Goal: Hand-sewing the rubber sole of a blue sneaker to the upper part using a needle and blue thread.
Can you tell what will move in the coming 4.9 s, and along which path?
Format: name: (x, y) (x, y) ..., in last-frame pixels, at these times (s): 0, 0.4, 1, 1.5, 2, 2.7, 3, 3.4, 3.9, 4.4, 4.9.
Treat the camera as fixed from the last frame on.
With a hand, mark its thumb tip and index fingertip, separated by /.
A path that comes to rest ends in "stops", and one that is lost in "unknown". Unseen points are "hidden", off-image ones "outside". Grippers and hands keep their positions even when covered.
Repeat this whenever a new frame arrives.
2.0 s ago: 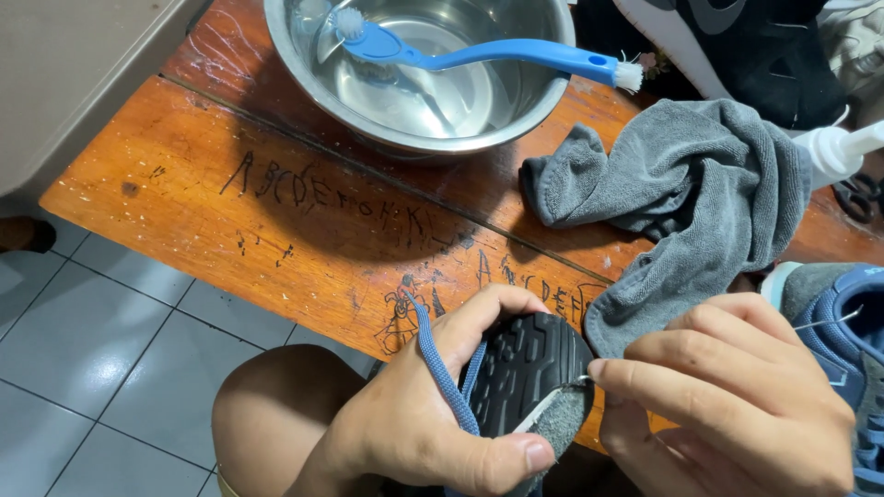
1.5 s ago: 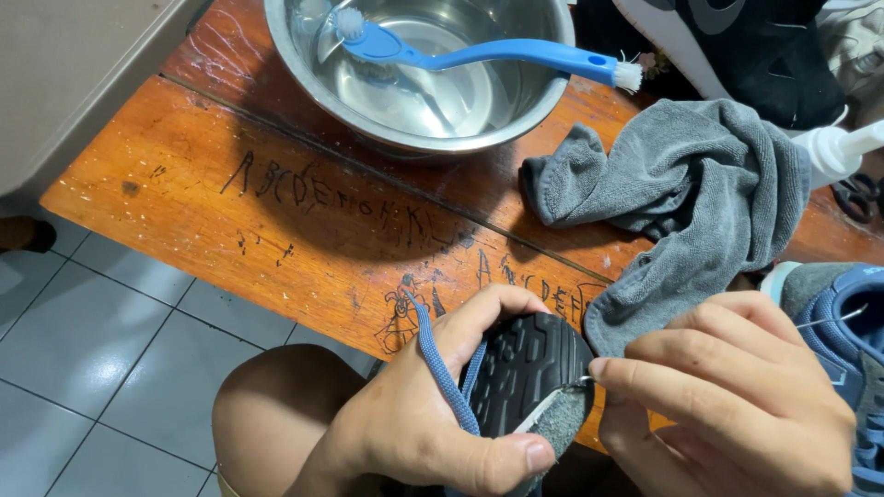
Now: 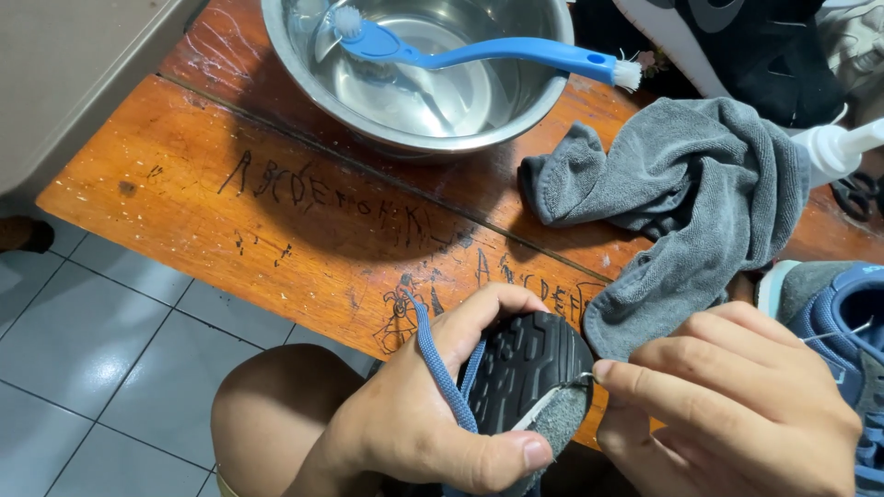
right hand: (600, 392)/(600, 367) (604, 374)/(603, 366) (612, 367)/(605, 370) (607, 377)/(602, 375) (613, 398)/(599, 382) (608, 380)/(594, 380) (600, 387)/(599, 365) (603, 389)/(598, 379) (601, 394)/(597, 377) (594, 384)/(598, 377) (598, 394)/(604, 374)

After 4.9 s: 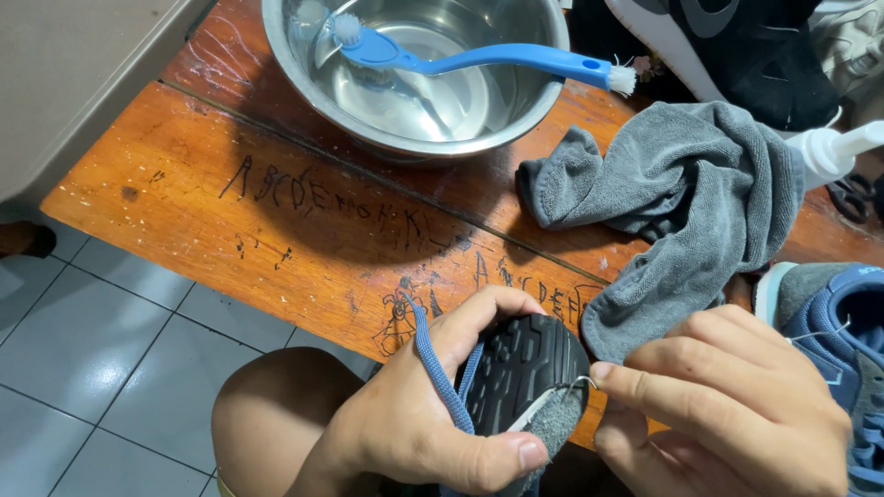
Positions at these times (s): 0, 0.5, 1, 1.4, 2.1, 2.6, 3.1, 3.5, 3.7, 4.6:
blue sneaker with black sole: (525, 391) (530, 394) (526, 392) (527, 391) (529, 392) (532, 393) (528, 392) (528, 393) (530, 392) (553, 446)
thin curved metal needle: (584, 378) (585, 383) (583, 379) (590, 405) (593, 398) (596, 401) (603, 411) (603, 412) (604, 406) outside
left hand: (533, 449)/(544, 323) (538, 454)/(546, 325) (537, 452)/(546, 326) (534, 450)/(546, 324) (539, 453)/(544, 322) (541, 453)/(547, 324) (537, 450)/(547, 325) (537, 453)/(548, 326) (539, 452)/(548, 328) (584, 494)/(564, 345)
right hand: (592, 392)/(599, 373) (595, 383)/(595, 378) (591, 377)/(592, 369) (612, 363)/(594, 368) (601, 378)/(600, 363) (615, 370)/(604, 368) (629, 367)/(607, 370) (619, 381)/(609, 368) (619, 372)/(611, 363) (680, 482)/(670, 485)

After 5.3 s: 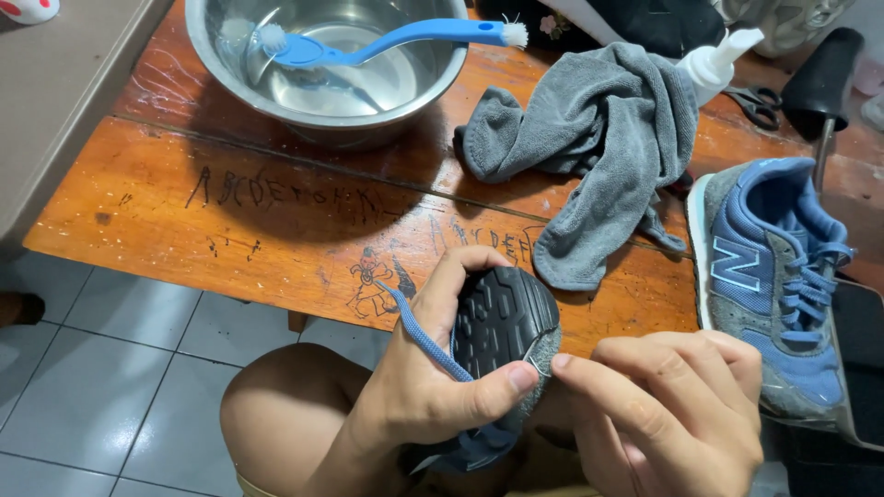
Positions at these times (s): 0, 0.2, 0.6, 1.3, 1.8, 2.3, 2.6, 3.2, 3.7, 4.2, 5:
blue sneaker with black sole: (503, 353) (502, 350) (501, 348) (503, 348) (503, 346) (505, 340) (504, 336) (501, 324) (499, 322) (498, 322) (493, 317)
thin curved metal needle: (546, 374) (544, 370) (555, 356) (546, 368) (548, 363) (564, 338) (555, 337) (579, 329) (568, 333) (563, 327) (567, 306)
left hand: (526, 375)/(508, 271) (522, 371)/(508, 271) (524, 371)/(506, 271) (525, 369)/(508, 272) (529, 365)/(506, 270) (537, 347)/(495, 263) (538, 340)/(494, 262) (527, 325)/(490, 257) (522, 326)/(489, 257) (523, 325)/(491, 259) (516, 317)/(483, 254)
right hand: (584, 369)/(557, 360) (584, 367)/(556, 354) (586, 352)/(563, 340) (582, 354)/(556, 360) (603, 347)/(560, 353) (592, 325)/(575, 338) (600, 330)/(572, 334) (595, 325)/(564, 336) (572, 314)/(562, 335) (584, 312)/(559, 335) (573, 305)/(572, 309)

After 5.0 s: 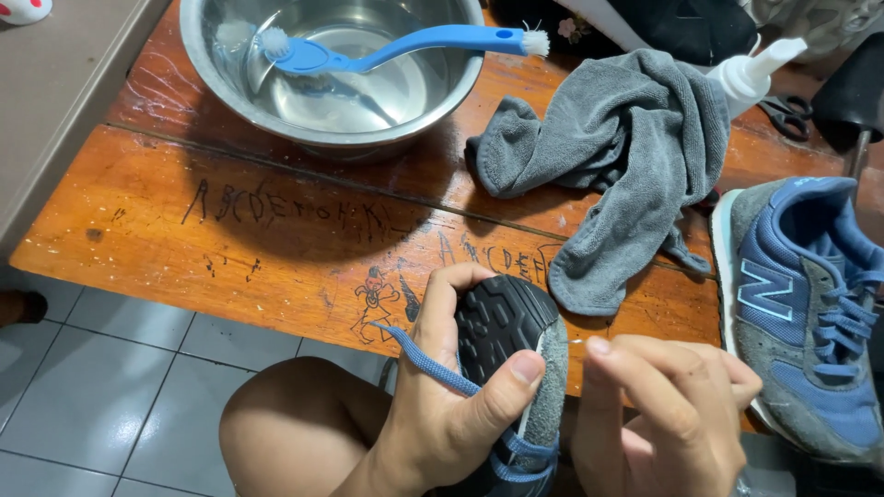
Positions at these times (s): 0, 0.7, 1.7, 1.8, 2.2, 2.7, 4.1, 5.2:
thin curved metal needle: (587, 345) (561, 338) (576, 349) (573, 348) (564, 348) (556, 347) (563, 346) (551, 368)
left hand: (531, 360)/(495, 282) (531, 365)/(496, 285) (536, 371)/(499, 287) (536, 371)/(501, 287) (533, 371)/(499, 287) (537, 377)/(502, 289) (533, 373)/(502, 289) (534, 369)/(504, 291)
right hand: (592, 343)/(593, 350) (586, 334)/(570, 337) (605, 338)/(593, 345) (599, 345)/(587, 345) (590, 348)/(574, 343) (579, 355)/(570, 347) (586, 348)/(577, 348) (578, 369)/(563, 372)

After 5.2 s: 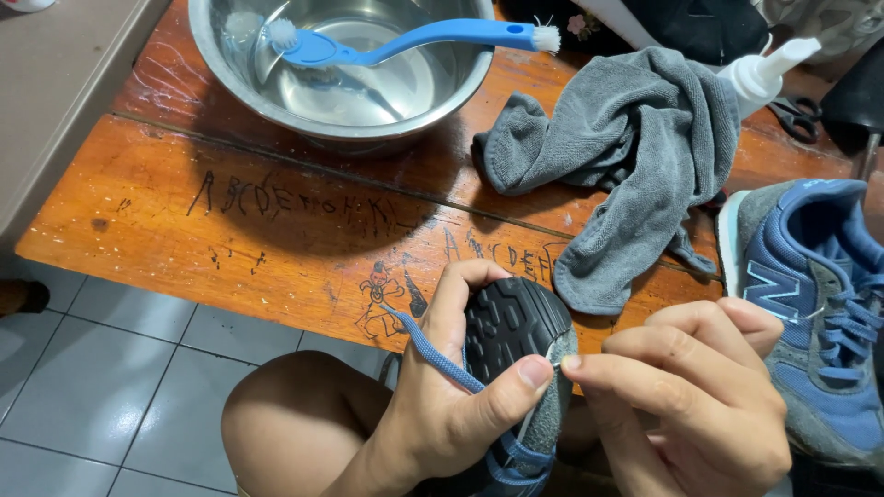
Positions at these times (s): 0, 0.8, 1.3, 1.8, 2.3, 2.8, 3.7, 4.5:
thin curved metal needle: (557, 364) (568, 373) (569, 384) (568, 383) (585, 395) (579, 392) (581, 397) (576, 384)
left hand: (540, 366)/(510, 287) (540, 368)/(510, 288) (535, 365)/(508, 287) (536, 365)/(508, 287) (534, 365)/(508, 287) (535, 357)/(501, 279) (533, 353)/(497, 277) (531, 347)/(495, 273)
right hand: (585, 366)/(569, 368) (594, 372)/(585, 370) (601, 389)/(580, 382) (596, 380)/(582, 378) (616, 380)/(573, 400) (609, 393)/(577, 395) (584, 364)/(572, 389) (586, 368)/(566, 380)

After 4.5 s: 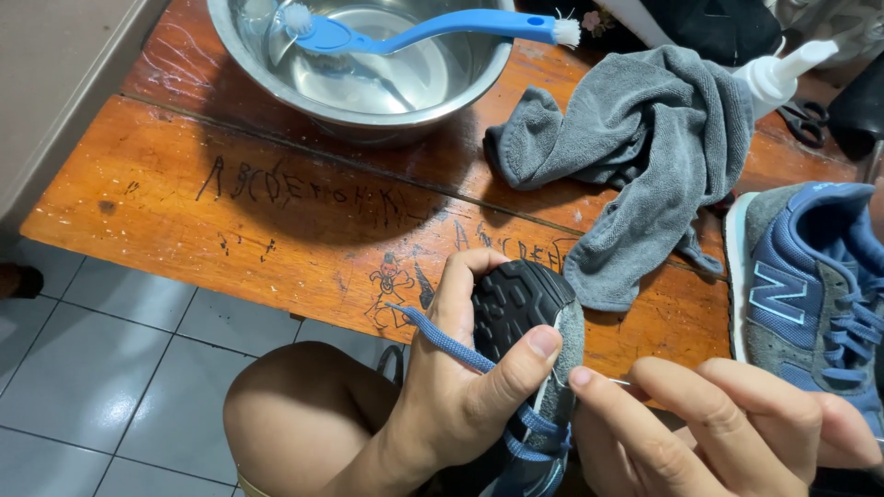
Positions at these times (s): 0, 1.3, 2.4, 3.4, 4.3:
thin curved metal needle: (588, 378) (566, 380) (567, 375) (572, 365) (576, 361)
right hand: (598, 362)/(578, 374) (589, 367)/(586, 366) (586, 368)/(592, 361) (596, 346)/(589, 359) (599, 353)/(590, 369)

